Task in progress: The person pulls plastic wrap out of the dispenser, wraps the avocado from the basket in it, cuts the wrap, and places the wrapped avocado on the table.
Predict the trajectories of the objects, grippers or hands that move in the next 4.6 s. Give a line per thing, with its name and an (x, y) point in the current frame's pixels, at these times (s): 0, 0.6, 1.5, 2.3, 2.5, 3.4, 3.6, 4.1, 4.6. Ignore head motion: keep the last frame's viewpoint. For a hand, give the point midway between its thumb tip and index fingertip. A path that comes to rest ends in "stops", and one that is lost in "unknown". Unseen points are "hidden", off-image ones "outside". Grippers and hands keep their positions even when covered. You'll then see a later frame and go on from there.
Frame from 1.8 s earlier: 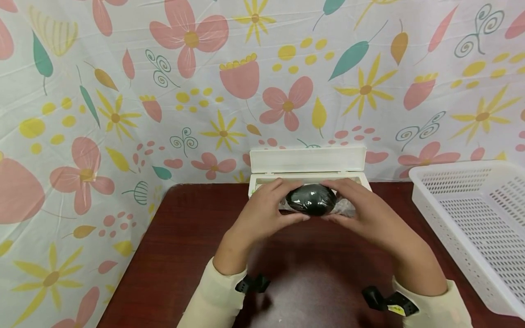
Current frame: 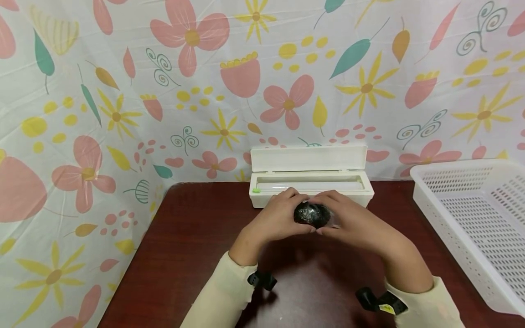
dark green avocado: (312, 215) (309, 213) (312, 207) (309, 214) (309, 214) (311, 211) (310, 211) (310, 204) (309, 199)
sheet of clear plastic wrap: (318, 214) (314, 211) (318, 207) (325, 223) (323, 219) (317, 209) (316, 209) (315, 204) (312, 199)
left hand: (321, 214) (321, 213) (319, 204) (312, 210) (312, 210) (315, 211) (315, 210) (314, 201) (315, 196)
right hand: (320, 216) (321, 214) (322, 205) (324, 207) (321, 212) (322, 208) (322, 207) (324, 203) (324, 198)

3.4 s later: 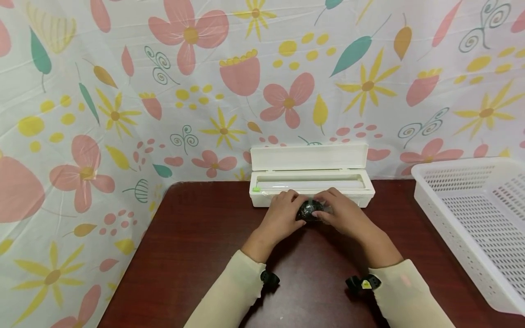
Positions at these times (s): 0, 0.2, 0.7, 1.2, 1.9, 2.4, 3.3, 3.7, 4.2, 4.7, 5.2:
dark green avocado: (311, 210) (310, 210) (310, 204) (310, 199) (310, 196) (310, 186) (312, 180) (314, 181) (314, 190) (315, 212) (314, 223)
sheet of clear plastic wrap: (317, 209) (317, 208) (315, 203) (313, 199) (311, 196) (311, 188) (311, 182) (312, 183) (312, 193) (311, 211) (311, 220)
left hand: (315, 210) (315, 209) (314, 200) (315, 195) (314, 196) (310, 186) (314, 184) (316, 185) (318, 194) (320, 214) (319, 222)
right hand: (323, 207) (323, 206) (324, 203) (324, 198) (327, 196) (328, 187) (334, 182) (337, 183) (335, 188) (336, 210) (328, 226)

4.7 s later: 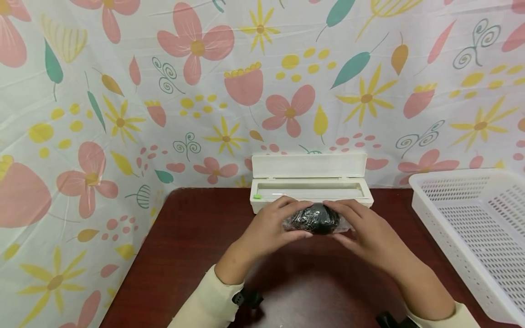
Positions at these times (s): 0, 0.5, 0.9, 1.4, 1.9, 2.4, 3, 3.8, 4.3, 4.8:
dark green avocado: (316, 219) (315, 230) (312, 231) (312, 230) (311, 226) (309, 220) stops
sheet of clear plastic wrap: (312, 218) (311, 227) (307, 227) (313, 226) (314, 220) (313, 217) (313, 215) (312, 217) (312, 218) (300, 220)
left hand: (320, 221) (319, 229) (318, 230) (317, 231) (316, 225) (314, 222) (312, 220) (310, 221) (309, 217) (292, 202)
right hand: (336, 217) (328, 233) (327, 234) (328, 230) (327, 223) (325, 219) (324, 217) (324, 220) (323, 220) (323, 214)

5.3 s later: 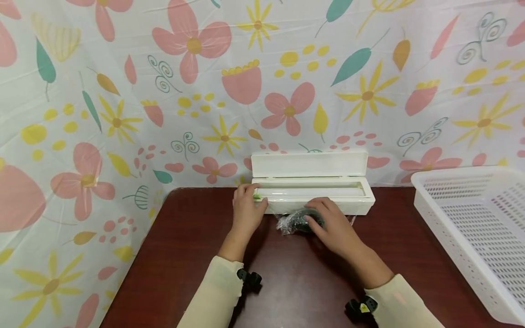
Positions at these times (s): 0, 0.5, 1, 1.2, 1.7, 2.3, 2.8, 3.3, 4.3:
dark green avocado: (308, 220) (295, 227) stops
sheet of clear plastic wrap: (296, 220) (286, 226) stops
right hand: (313, 213) (297, 207) (277, 200) (272, 198) (264, 197) stops

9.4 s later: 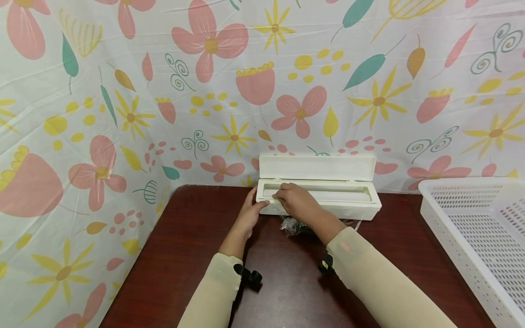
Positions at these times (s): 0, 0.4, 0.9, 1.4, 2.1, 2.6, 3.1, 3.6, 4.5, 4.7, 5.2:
green slide cutter: (276, 198) (276, 198) (277, 198) (278, 198) (280, 198) (281, 198) (282, 198) (283, 199) stops

